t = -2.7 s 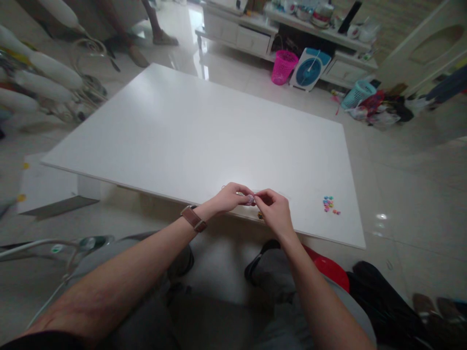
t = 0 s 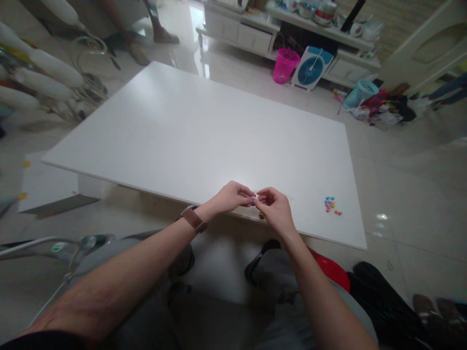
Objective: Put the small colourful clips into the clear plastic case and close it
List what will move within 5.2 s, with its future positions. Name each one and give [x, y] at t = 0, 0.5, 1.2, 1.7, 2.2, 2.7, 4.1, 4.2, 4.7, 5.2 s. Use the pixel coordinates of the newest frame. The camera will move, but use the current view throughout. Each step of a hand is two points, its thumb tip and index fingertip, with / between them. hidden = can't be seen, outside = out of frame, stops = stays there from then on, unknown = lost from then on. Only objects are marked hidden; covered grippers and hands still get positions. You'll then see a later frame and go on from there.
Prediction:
left hand: [254, 203]/[257, 201] [237, 182]/[240, 176] [236, 180]/[239, 176] [238, 182]/[241, 178] [237, 181]/[240, 177] [232, 193]/[235, 192] [239, 201]/[240, 202] [238, 200]/[239, 203] [237, 197]/[236, 201] [239, 201]/[241, 200]
right hand: [253, 200]/[256, 197] [262, 196]/[261, 193] [257, 195]/[255, 196] [257, 194]/[253, 196] [259, 194]/[257, 196] [261, 197]/[257, 195] [258, 198]/[256, 196] [259, 198]/[256, 196] [251, 206]/[248, 204] [248, 204]/[245, 205]

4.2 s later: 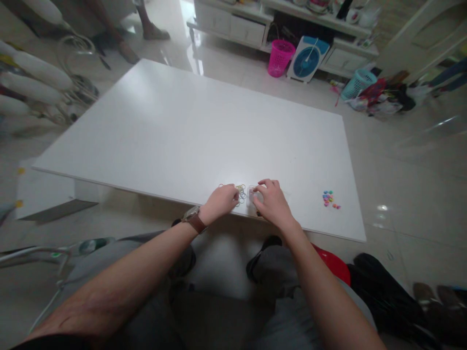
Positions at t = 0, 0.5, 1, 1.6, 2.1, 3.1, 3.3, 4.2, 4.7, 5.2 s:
left hand: [235, 198]/[236, 202] [233, 195]/[233, 199] [236, 199]/[238, 198] [228, 180]/[228, 183] [232, 186]/[236, 186] [247, 190]/[248, 190] [246, 191]/[248, 191] [233, 181]/[236, 179] [233, 181]/[237, 179] [229, 185]/[236, 183]
right hand: [255, 195]/[252, 193] [248, 204]/[245, 201] [245, 202]/[242, 203] [245, 201]/[242, 201] [250, 191]/[249, 193] [249, 189]/[251, 188] [247, 189]/[250, 188] [247, 194]/[241, 188] [246, 194]/[243, 194] [244, 197]/[243, 198]

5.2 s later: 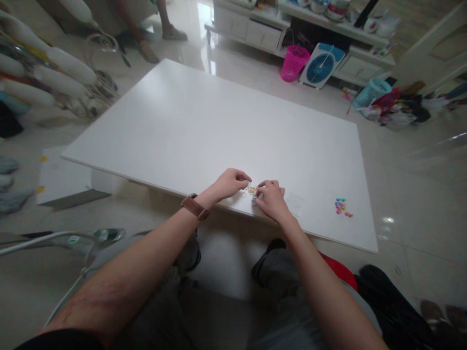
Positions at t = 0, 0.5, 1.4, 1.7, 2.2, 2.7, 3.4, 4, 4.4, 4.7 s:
bunch of green elastic bands: [255, 197] [254, 199] [255, 186] [256, 185] [256, 188] [254, 185] [255, 187] [254, 190] [266, 195] [264, 200]
left hand: [245, 185]/[252, 183] [248, 186]/[252, 185] [256, 188]/[257, 187] [261, 189]/[259, 185] [264, 191]/[263, 188] [261, 187]/[259, 188] [255, 190]/[257, 191] [256, 195]/[258, 198] [258, 195]/[258, 188] [258, 194]/[256, 189]
right hand: [256, 198]/[256, 199] [257, 200]/[255, 202] [257, 185]/[257, 187] [256, 184]/[257, 187] [256, 184]/[259, 187] [255, 183]/[256, 187] [252, 187]/[254, 186] [254, 191]/[253, 190] [269, 196]/[266, 195] [270, 202]/[266, 202]

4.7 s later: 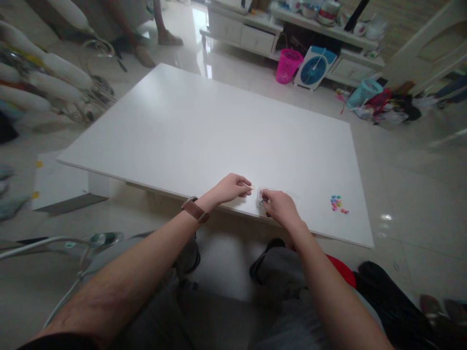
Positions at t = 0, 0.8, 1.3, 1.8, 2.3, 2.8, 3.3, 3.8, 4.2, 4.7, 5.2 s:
few red elastic bands: hidden [236, 187] [236, 187] [236, 187] [244, 188] [248, 191] [260, 188] [261, 192] [273, 191] [267, 192] [263, 191]
left hand: [254, 192]/[253, 188] [245, 180]/[247, 179] [231, 183]/[234, 181] [232, 186]/[231, 188] [240, 186]/[238, 188] [245, 190]/[244, 192] [261, 190]/[258, 190] [261, 194]/[259, 192] [249, 190]/[250, 190] [245, 190]/[248, 190] [239, 194]/[241, 194]
right hand: [267, 201]/[263, 201] [268, 198]/[263, 199] [268, 196]/[267, 198] [272, 192]/[272, 195] [276, 194]/[274, 196] [271, 195]/[268, 197] [259, 191]/[258, 191] [262, 195]/[258, 195] [275, 192]/[273, 192] [273, 193]/[271, 194] [271, 193]/[269, 194]

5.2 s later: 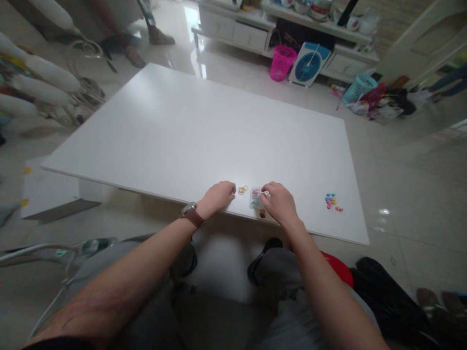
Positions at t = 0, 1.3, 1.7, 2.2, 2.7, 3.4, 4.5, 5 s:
bunch of yellow elastic bands: [242, 191] [238, 193] [235, 182] [235, 186] [240, 184] [235, 186] [234, 184] [236, 188]
left hand: [232, 195]/[234, 195] [237, 192]/[234, 194] [235, 180]/[235, 184] [234, 185]/[234, 188] [240, 186]/[237, 187] [240, 179]/[237, 180] [234, 186]/[233, 189] [234, 190]/[232, 192]
right hand: [264, 193]/[262, 194] [262, 196]/[260, 198] [259, 196]/[258, 197] [258, 197]/[257, 198] stops

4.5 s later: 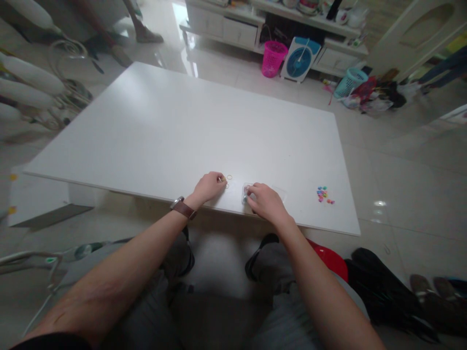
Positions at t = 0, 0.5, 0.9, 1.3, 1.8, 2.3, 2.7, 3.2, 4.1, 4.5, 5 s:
bunch of yellow elastic bands: [225, 182] [227, 186] [234, 175] [232, 169] [218, 174] [217, 173] [218, 175] [229, 179] [242, 182] [243, 182] [242, 187]
left hand: [225, 183]/[225, 187] [226, 187]/[224, 190] [237, 177]/[234, 182] [230, 165]/[231, 171] [226, 163]/[226, 166] [226, 165]/[226, 166] [228, 165]/[229, 166] [230, 178]/[228, 181] [247, 181]/[239, 188] [249, 186]/[243, 190] [248, 191]/[241, 195]
right hand: [249, 196]/[248, 197] [249, 197]/[248, 198] [249, 193]/[247, 194] [249, 188]/[247, 191] [248, 190]/[247, 193] [249, 191]/[247, 194] [249, 192]/[247, 195] [248, 194]/[247, 196] [244, 183]/[244, 186] [244, 185]/[246, 182] [243, 189]/[243, 190]

